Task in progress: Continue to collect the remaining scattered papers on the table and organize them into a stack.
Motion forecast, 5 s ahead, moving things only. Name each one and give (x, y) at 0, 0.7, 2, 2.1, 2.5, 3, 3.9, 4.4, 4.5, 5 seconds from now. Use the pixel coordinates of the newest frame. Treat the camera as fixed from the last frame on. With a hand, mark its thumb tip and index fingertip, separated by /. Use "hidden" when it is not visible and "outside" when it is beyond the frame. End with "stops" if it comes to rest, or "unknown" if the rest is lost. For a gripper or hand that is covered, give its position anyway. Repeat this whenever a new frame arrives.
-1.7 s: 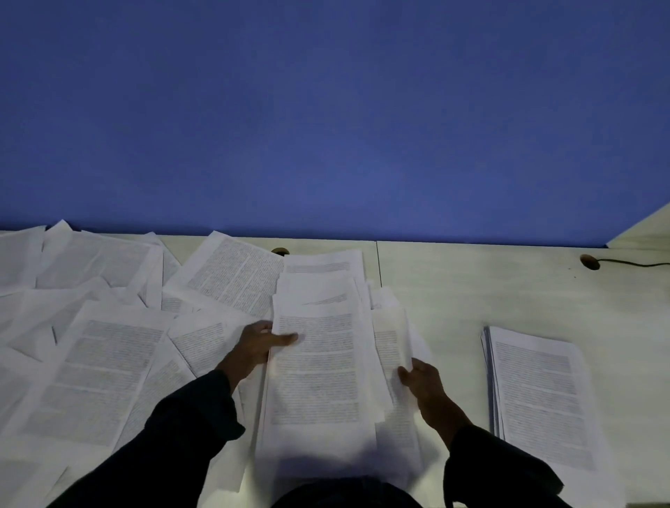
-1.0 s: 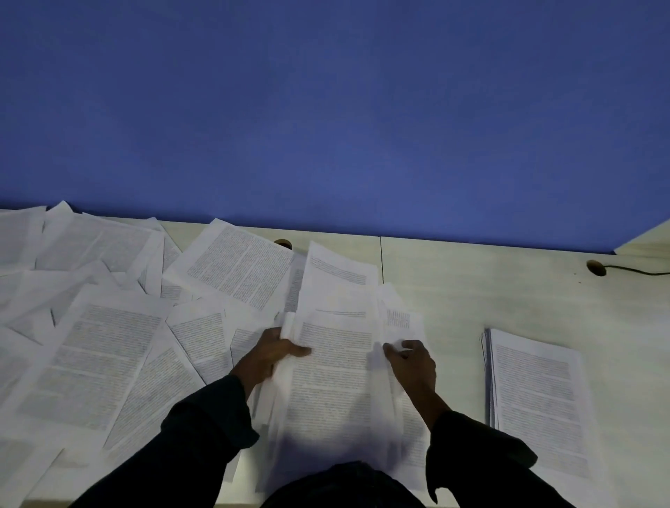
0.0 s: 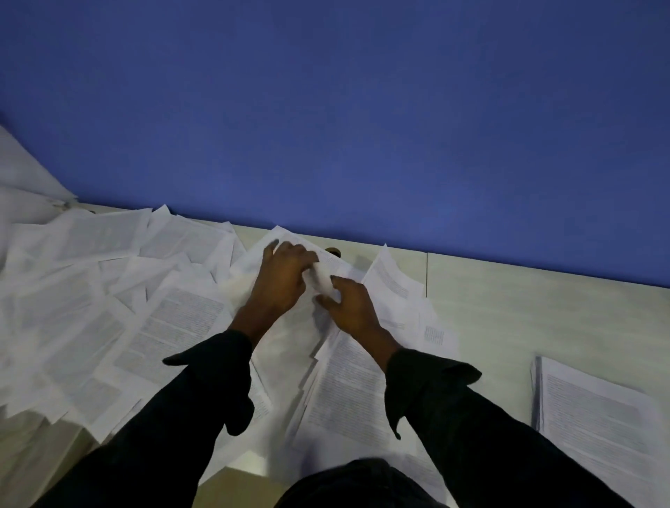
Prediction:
loose bundle of printed sheets: (356, 382) (369, 335) (368, 358) (364, 362) (362, 342) (338, 342) (337, 341) stops
left hand: (305, 270)/(313, 259) (340, 336)/(322, 312) (352, 349)/(346, 339) (354, 349)/(351, 336) (348, 331)/(347, 315) (317, 355)/(305, 349) (320, 360)/(320, 360) (257, 339)/(263, 335) (261, 359)/(271, 351) (298, 332)/(298, 322)
right hand: (315, 290)/(325, 282) (406, 320)/(415, 324) (390, 346)/(405, 341) (382, 356)/(395, 347) (384, 329)/(388, 319) (406, 376)/(400, 370) (389, 383)/(391, 371) (374, 376)/(380, 366) (374, 379)/(383, 366) (382, 380)/(391, 357)

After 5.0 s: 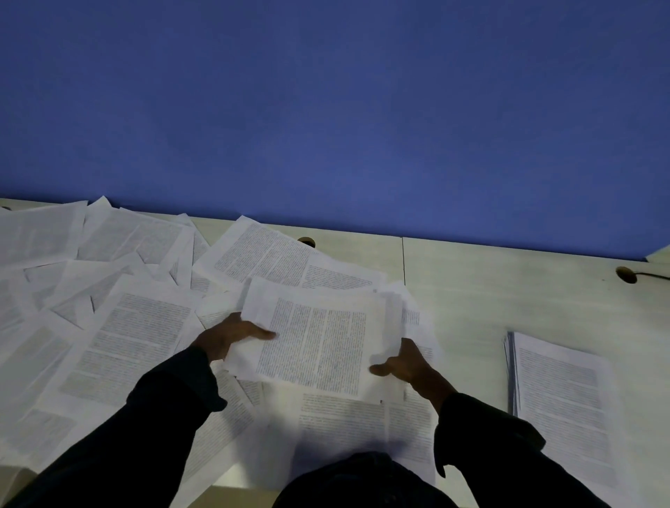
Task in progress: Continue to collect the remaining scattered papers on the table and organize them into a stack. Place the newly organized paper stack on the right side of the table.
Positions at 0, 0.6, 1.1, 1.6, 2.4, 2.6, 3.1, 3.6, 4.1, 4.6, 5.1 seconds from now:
loose bundle of printed sheets: (317, 341) (327, 347) (348, 358) (353, 352) (369, 363) (393, 386) (510, 405) (575, 429) hidden hidden hidden
loose bundle of printed sheets: hidden hidden hidden hidden hidden hidden hidden (444, 408) (444, 408) (384, 389) (360, 353)
left hand: (280, 334)/(277, 322) (287, 359)/(295, 338) (287, 380)/(300, 357) (290, 327)/(305, 337) (352, 347)/(347, 332) (377, 374)/(376, 357) (489, 391)/(481, 376) (545, 407)/(532, 400) (371, 398)/(348, 393) (340, 392)/(305, 385) (304, 344)/(284, 340)
right hand: (370, 373)/(376, 349) (365, 356)/(368, 334) (398, 381)/(389, 355) (393, 370)/(389, 350) (389, 385)/(382, 364) (423, 396)/(421, 379) (543, 420)/(546, 414) (620, 445)/(631, 436) (452, 383)/(454, 363) (375, 382)/(422, 376) (398, 325)/(400, 315)

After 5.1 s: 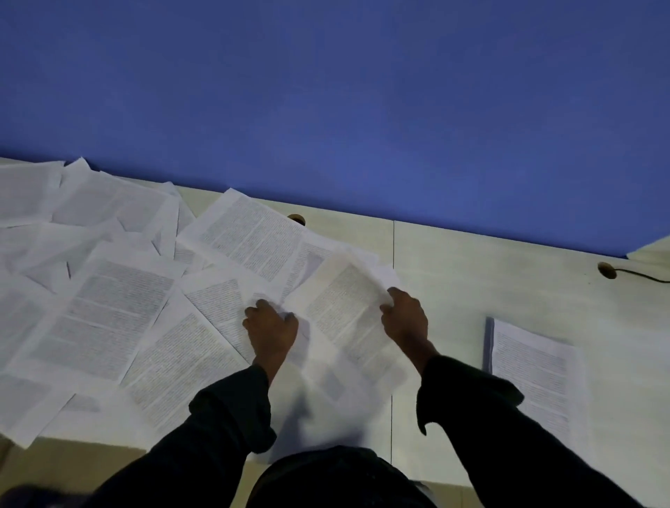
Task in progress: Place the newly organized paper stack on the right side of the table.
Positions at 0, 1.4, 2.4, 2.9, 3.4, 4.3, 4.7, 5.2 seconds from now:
loose bundle of printed sheets: (345, 330) (346, 303) (331, 367) (365, 377) (365, 394) (373, 361) (372, 367) (357, 359)
left hand: (290, 321)/(269, 316) (340, 294)/(305, 289) (290, 330)/(277, 302) (279, 348)/(261, 326) (303, 405)/(288, 344) (341, 381)/(341, 384) (359, 333)/(368, 307) (343, 347)/(325, 317)
right hand: (385, 307)/(387, 297) (339, 305)/(382, 323) (326, 356)/(359, 309) (372, 336)/(366, 315) (349, 363)/(346, 324) (380, 338)/(382, 334) (378, 341)/(375, 338) (373, 319)/(361, 324)

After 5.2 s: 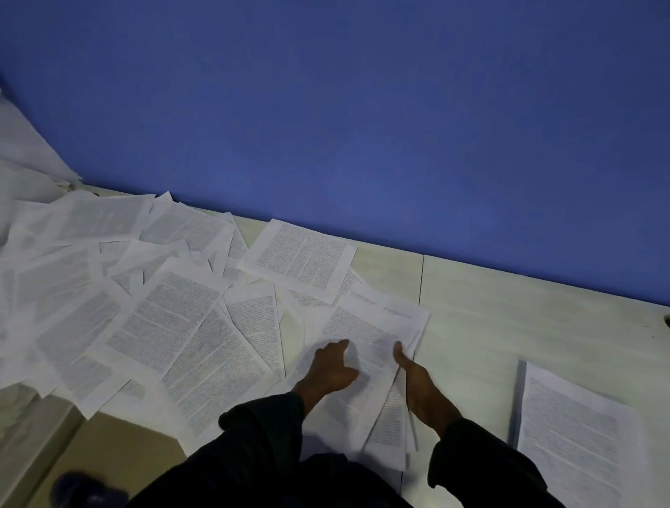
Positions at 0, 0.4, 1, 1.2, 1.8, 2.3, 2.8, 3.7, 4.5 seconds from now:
loose bundle of printed sheets: (361, 372) (342, 374) (285, 375) (263, 367) (221, 351) (257, 343) (329, 347) (340, 359) (327, 370)
left hand: (359, 368)/(345, 339) (241, 383)/(216, 387) (216, 384)/(166, 411) (202, 361)/(152, 390) (212, 375)/(189, 347) (183, 333)/(152, 348) (249, 289)/(236, 307) (262, 344)/(267, 345) (284, 373)/(277, 368)
right hand: (389, 344)/(379, 349) (363, 369)/(366, 355) (304, 356)/(303, 346) (286, 356)/(288, 341) (224, 336)/(240, 319) (284, 349)/(293, 336) (365, 380)/(371, 366) (374, 375)/(383, 368) (381, 366)/(390, 366)

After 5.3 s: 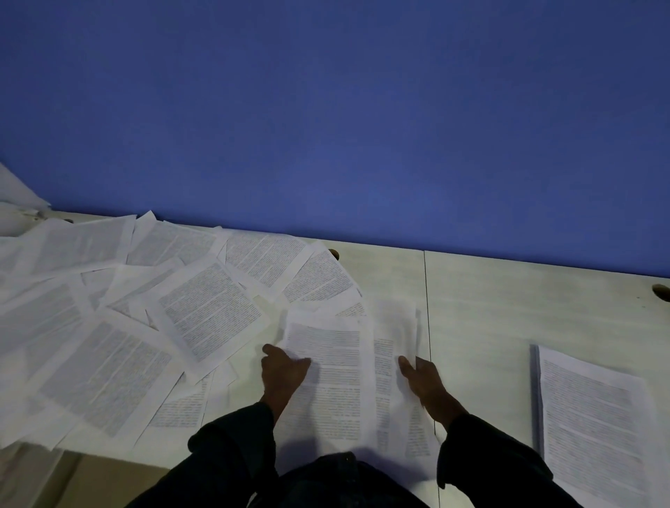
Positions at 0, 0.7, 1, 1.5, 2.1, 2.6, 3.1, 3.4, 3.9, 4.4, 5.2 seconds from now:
loose bundle of printed sheets: (343, 385) (350, 373) (363, 380) (361, 376) (361, 378) (363, 379) (352, 365) (354, 380) (356, 392) stops
left hand: (313, 361)/(280, 357) (298, 346)/(288, 350) (317, 351)/(312, 347) (309, 325)/(299, 331) (343, 363)/(320, 370) (355, 372)/(313, 358) (344, 349)/(338, 324) (349, 350)/(344, 328) (335, 309)/(326, 322) (341, 311)/(337, 316) (340, 325)/(334, 331)
right hand: (400, 358)/(397, 365) (409, 368)/(426, 384) (400, 366)/(415, 363) (413, 351)/(413, 346) (375, 365)/(417, 374) (372, 368)/(420, 379) (381, 345)/(380, 328) (370, 351)/(376, 333) (408, 294)/(402, 328) (403, 316)/(405, 336) (390, 321)/(397, 338)

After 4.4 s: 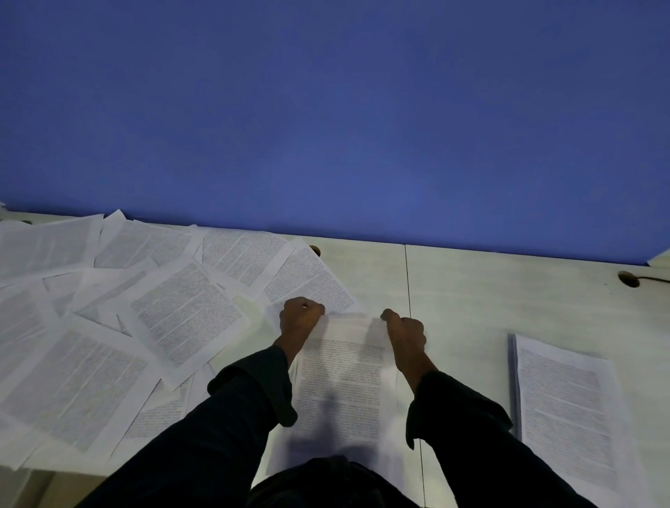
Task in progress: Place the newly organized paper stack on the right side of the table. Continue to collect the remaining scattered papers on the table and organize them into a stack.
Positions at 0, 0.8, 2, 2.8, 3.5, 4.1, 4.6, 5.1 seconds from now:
thick neat stack of papers: (572, 417) (572, 417) (572, 417) (572, 417) (572, 417) (578, 425) (487, 414) (357, 422)
loose bundle of printed sheets: (340, 393) (338, 394) (338, 410) (380, 394) (575, 426) hidden hidden hidden
left hand: (323, 309)/(319, 314) (322, 323)/(316, 329) (309, 409)/(299, 426) (336, 406)/(337, 398) (542, 429)/(518, 411) (587, 433)/(545, 416) (481, 431)/(461, 397) (315, 403)/(311, 411)
right hand: (385, 312)/(387, 332) (373, 316)/(380, 334) (365, 406)/(369, 425) (422, 429)/(422, 426) (632, 463)/(643, 464) (610, 468)/(637, 464) (516, 417)/(523, 416) (397, 415)/(398, 406)

